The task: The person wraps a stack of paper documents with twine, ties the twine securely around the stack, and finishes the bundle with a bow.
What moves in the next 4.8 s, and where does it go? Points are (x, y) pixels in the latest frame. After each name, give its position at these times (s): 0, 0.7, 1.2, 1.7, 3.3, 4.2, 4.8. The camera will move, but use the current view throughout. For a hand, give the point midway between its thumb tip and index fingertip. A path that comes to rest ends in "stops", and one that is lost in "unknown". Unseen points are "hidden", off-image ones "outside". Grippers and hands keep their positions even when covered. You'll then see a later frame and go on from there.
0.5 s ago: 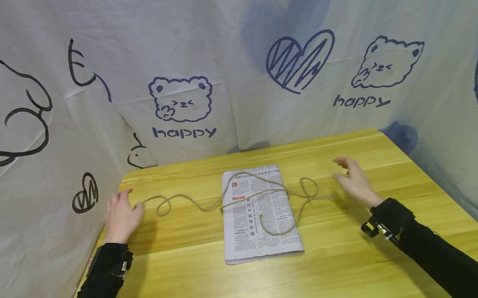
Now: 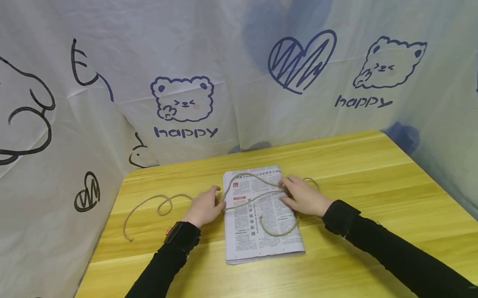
length of brown twine: (258, 196) (259, 194) (262, 194) (263, 192) (256, 199) (266, 190) (263, 190)
left hand: (222, 193) (198, 193) (157, 193) (146, 183) (221, 204) (209, 183) (210, 194)
right hand: (277, 190) (296, 186) (326, 169) (351, 146) (321, 191) (305, 176) (301, 169)

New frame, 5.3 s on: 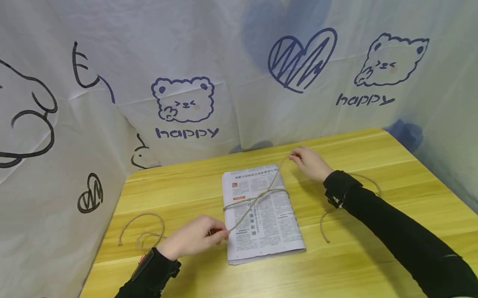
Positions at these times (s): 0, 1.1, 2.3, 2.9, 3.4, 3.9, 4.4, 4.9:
length of brown twine: (263, 195) (270, 199) (268, 198) (264, 198) (257, 198) (264, 207) stops
left hand: (228, 231) (237, 238) (231, 244) (230, 244) (230, 245) (231, 251) (225, 250) (211, 220)
right hand: (286, 157) (271, 159) (319, 171) (285, 145) (264, 131) (269, 164) (271, 170) (296, 189)

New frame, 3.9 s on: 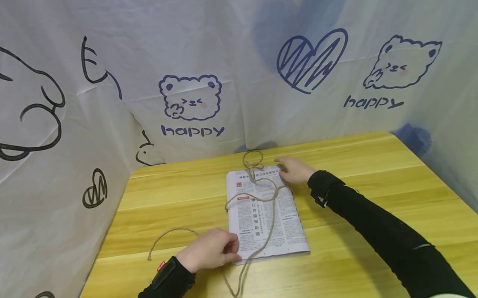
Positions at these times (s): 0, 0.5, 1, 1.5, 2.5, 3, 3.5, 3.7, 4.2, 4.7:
length of brown twine: (273, 199) (273, 199) (273, 199) (273, 199) (281, 217) (271, 207) (268, 209) (268, 209) (272, 207) (270, 205)
left hand: (235, 251) (229, 251) (215, 219) (223, 193) (232, 216) (208, 191) (204, 204) (205, 206) (210, 190) (214, 178)
right hand: (274, 164) (276, 171) (301, 191) (306, 206) (300, 205) (318, 193) (330, 196) (333, 191) (332, 172) (323, 164)

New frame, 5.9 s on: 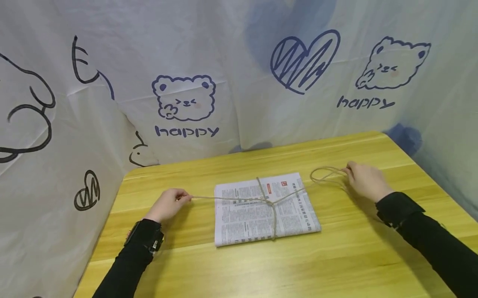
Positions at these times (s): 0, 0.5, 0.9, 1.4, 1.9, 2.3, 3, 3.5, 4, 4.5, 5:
left hand: (192, 196) (179, 168) (188, 187) (226, 188) (228, 204) (221, 203) (217, 210) (216, 211) (217, 212) (216, 208) (226, 190)
right hand: (337, 172) (336, 147) (328, 172) (291, 187) (287, 200) (289, 190) (298, 200) (298, 202) (298, 202) (300, 198) (287, 183)

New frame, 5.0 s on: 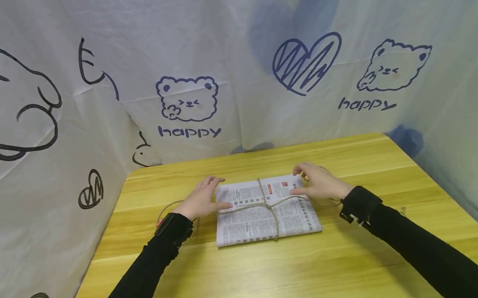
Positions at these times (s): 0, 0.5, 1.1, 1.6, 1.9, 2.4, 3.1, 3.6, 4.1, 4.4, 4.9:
stack of folded newspapers: (267, 209) (267, 209) (267, 209) (267, 209) (267, 210) (267, 212) (267, 212) (267, 214) (267, 215) (264, 203) (258, 188)
length of brown twine: (268, 207) (268, 207) (267, 208) (267, 208) (267, 209) (266, 212) (264, 213) (264, 214) (263, 215) (261, 204) (258, 188)
left hand: (228, 190) (232, 193) (230, 195) (229, 195) (229, 195) (226, 195) (227, 207) (229, 204) (226, 206) (222, 196) (207, 195)
right hand: (288, 183) (281, 185) (282, 184) (279, 184) (279, 184) (283, 187) (287, 187) (290, 189) (291, 187) (291, 180) (293, 179)

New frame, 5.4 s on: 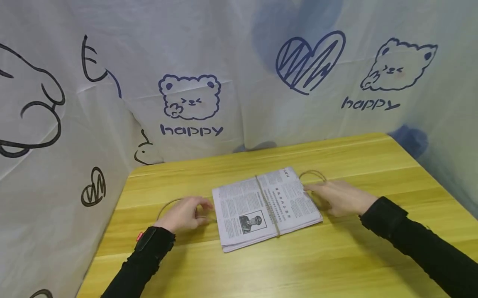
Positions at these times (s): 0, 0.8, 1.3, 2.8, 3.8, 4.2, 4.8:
length of brown twine: (267, 206) (267, 206) (267, 206) (266, 216) stops
left hand: (211, 212) (217, 209) (213, 206) (181, 217) (192, 149) (194, 167) (196, 195)
right hand: (309, 198) (306, 191) (310, 199) (332, 192) (320, 126) (312, 162) (294, 199)

